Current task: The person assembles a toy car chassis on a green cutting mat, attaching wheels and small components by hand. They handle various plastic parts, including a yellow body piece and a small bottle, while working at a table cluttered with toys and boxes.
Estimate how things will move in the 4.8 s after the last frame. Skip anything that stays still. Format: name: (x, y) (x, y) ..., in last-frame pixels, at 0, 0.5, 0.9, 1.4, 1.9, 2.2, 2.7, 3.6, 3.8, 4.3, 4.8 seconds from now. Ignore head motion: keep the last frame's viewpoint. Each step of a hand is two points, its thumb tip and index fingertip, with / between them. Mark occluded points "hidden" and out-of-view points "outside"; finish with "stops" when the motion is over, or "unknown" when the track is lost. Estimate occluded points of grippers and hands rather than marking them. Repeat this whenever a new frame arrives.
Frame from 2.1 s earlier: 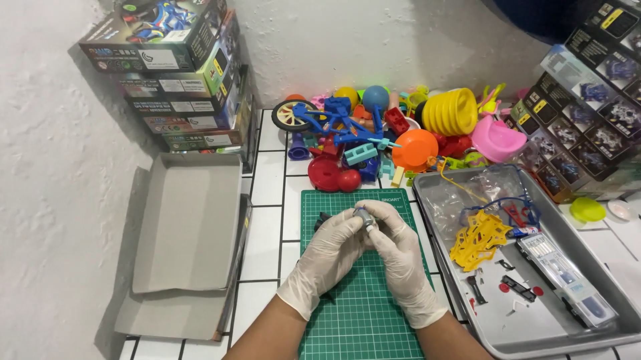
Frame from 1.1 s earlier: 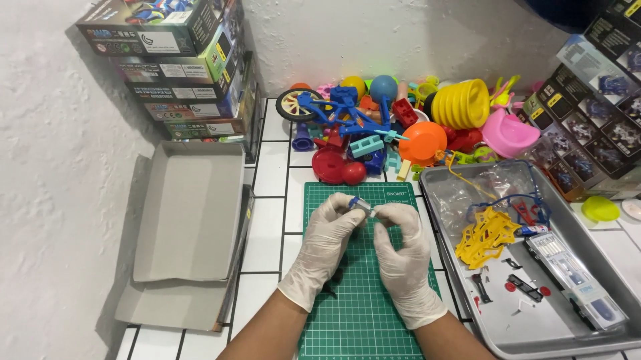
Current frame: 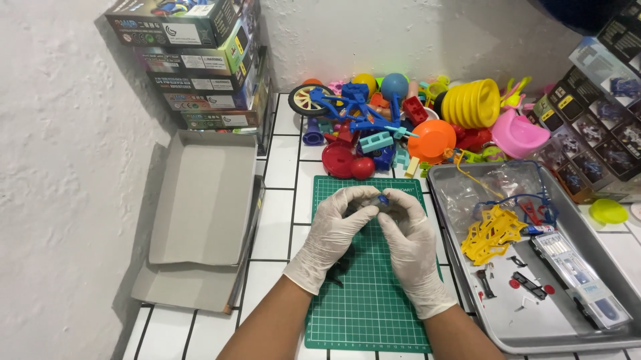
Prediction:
small silver and blue motor: (381, 201) (386, 203) (376, 204) (388, 214) (398, 240) (404, 238) stops
black toy car chassis: (340, 267) (340, 267) (339, 249) (349, 251) (362, 255) (365, 255) (367, 258) (368, 251) (368, 250) (383, 231) (383, 231)
left hand: (383, 207)/(378, 192) (360, 185)/(365, 180) (328, 221)/(318, 224) (334, 232)/(325, 230) (349, 224)/(340, 230) (351, 234)/(349, 229) (354, 223)/(350, 226) (345, 219)/(349, 225) (344, 217)/(350, 224) (431, 242)/(433, 242) (496, 271)/(492, 270)
right hand: (377, 214)/(384, 190) (380, 210)/(389, 190) (370, 215)/(377, 196) (380, 223)/(388, 202) (397, 254)/(404, 238) (400, 250)/(411, 243) (401, 249)/(418, 234) (418, 243)/(425, 223) (423, 249)/(429, 224) (570, 292)/(561, 281) (525, 291)/(521, 276)

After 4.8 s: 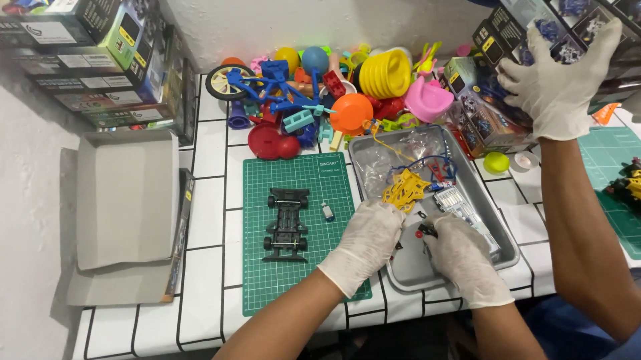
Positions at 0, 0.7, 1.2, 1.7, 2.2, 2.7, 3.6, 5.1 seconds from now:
left hand: (401, 227)/(398, 226) (369, 208)/(373, 207) (253, 195)/(256, 193) (265, 196)/(269, 194) (328, 242)/(333, 232) (299, 229)/(300, 224) (269, 192)/(269, 189) (279, 200)/(275, 198)
right hand: (426, 239)/(425, 227) (407, 228)/(409, 223) (401, 228)/(403, 228) (408, 222)/(407, 216) (338, 241)/(336, 231) (311, 235)/(308, 221) (294, 205)/(296, 205) (292, 209)/(295, 198)

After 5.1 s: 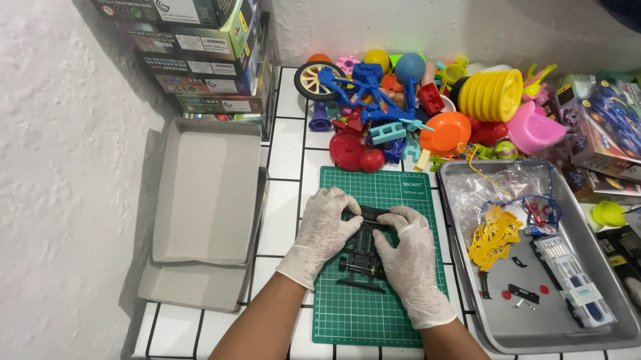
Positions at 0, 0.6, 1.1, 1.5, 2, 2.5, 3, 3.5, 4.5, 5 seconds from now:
flat black plastic strip: (523, 293) (523, 293) (523, 293) (523, 293) (523, 293) (523, 293) (523, 293) (523, 293) (526, 286) (548, 307)
left hand: (361, 219)/(357, 216) (361, 220)/(356, 217) (364, 220)/(356, 216) (365, 220)/(356, 215) (347, 197)/(346, 202) (352, 203)/(352, 205) (345, 191)/(352, 189) (316, 198)/(337, 185) (532, 300)/(548, 292) (543, 295)/(546, 283)
right hand: (376, 231)/(380, 219) (375, 229)/(377, 226) (381, 225)/(379, 218) (385, 228)/(383, 216) (387, 229)/(386, 216) (387, 229)/(386, 217) (405, 218)/(409, 209) (526, 267)/(539, 270) (529, 293)/(529, 284) (553, 290)/(534, 277)

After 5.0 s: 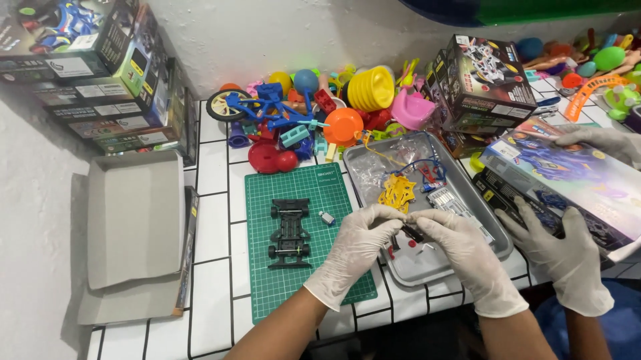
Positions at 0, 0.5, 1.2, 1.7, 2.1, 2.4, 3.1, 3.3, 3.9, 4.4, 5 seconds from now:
black toy car chassis: (289, 233) (289, 233) (290, 233) (293, 228) (294, 238) (300, 248) (314, 283) (316, 286) (316, 286) (312, 285) (274, 262)
flat black plastic strip: (413, 232) (342, 220) hidden hidden hidden hidden hidden hidden hidden (310, 240) (310, 242)
left hand: (405, 223)/(406, 214) (330, 217)/(333, 218) (276, 222)/(275, 234) (286, 218)/(285, 227) (283, 228)/(291, 224) (284, 240)/(294, 230) (297, 279)/(317, 256) (304, 287)/(320, 256) (303, 292)/(318, 252) (292, 279)/(311, 255) (251, 256)/(260, 248)
right hand: (417, 219)/(407, 215) (345, 226)/(349, 211) (299, 221)/(302, 214) (299, 220)/(303, 213) (307, 232)/(304, 225) (314, 243)/(309, 233) (321, 259)/(313, 244) (320, 262)/(314, 245) (319, 263)/(311, 246) (326, 250)/(321, 233) (316, 247)/(317, 236)

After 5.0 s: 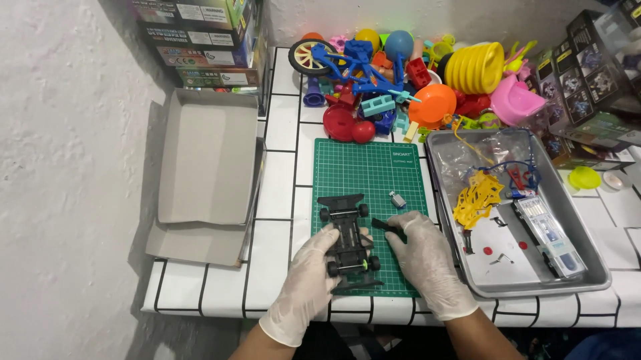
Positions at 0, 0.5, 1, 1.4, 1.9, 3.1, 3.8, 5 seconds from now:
black toy car chassis: (350, 241) (381, 265) (381, 265) (372, 261) (375, 261) (387, 269) (388, 276) (391, 283)
left hand: (334, 231)/(337, 222) (368, 251)/(375, 238) (369, 249)/(384, 242) (374, 247)/(382, 240) (399, 265)/(400, 253) (386, 264)/(397, 249) (383, 253)/(404, 270) (385, 255)/(374, 290)
right hand: (389, 233)/(390, 221) (387, 257)/(380, 247) (399, 251)/(398, 246) (403, 252)/(403, 241) (398, 260)/(396, 262) (402, 255)/(402, 249) (395, 256)/(399, 252) (400, 261)/(404, 236)

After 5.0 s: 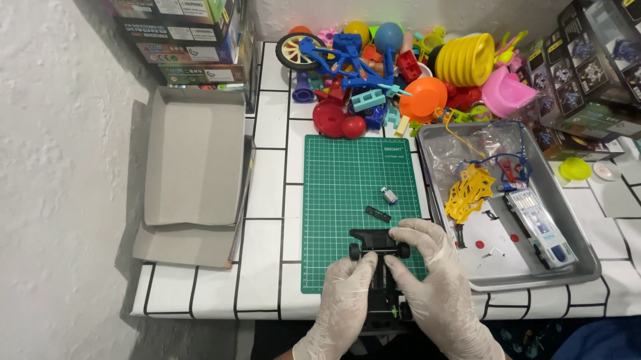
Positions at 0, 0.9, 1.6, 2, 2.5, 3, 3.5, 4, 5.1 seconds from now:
black toy car chassis: (381, 280) (378, 284) (378, 287) (379, 288) (377, 288) (380, 287) (376, 284) (355, 280) (349, 255)
flat black plastic strip: (378, 214) (378, 214) (378, 214) (378, 214) (378, 214) (378, 214) (378, 214) (378, 212) (386, 235)
left hand: (374, 252)/(363, 287) (371, 261)/(378, 287) (368, 260)/(362, 294) (370, 258)/(384, 277) (370, 259)/(375, 281) (369, 273)/(372, 263) (361, 270)/(363, 262) (340, 266)/(342, 257) (340, 241)/(356, 238)
right hand: (389, 258)/(392, 232) (387, 259)/(388, 231) (389, 264)/(393, 235) (390, 263)/(395, 232) (386, 264)/(393, 233) (389, 263)/(391, 233) (421, 234)/(415, 212) (381, 218)/(387, 198) (391, 246)/(391, 233)

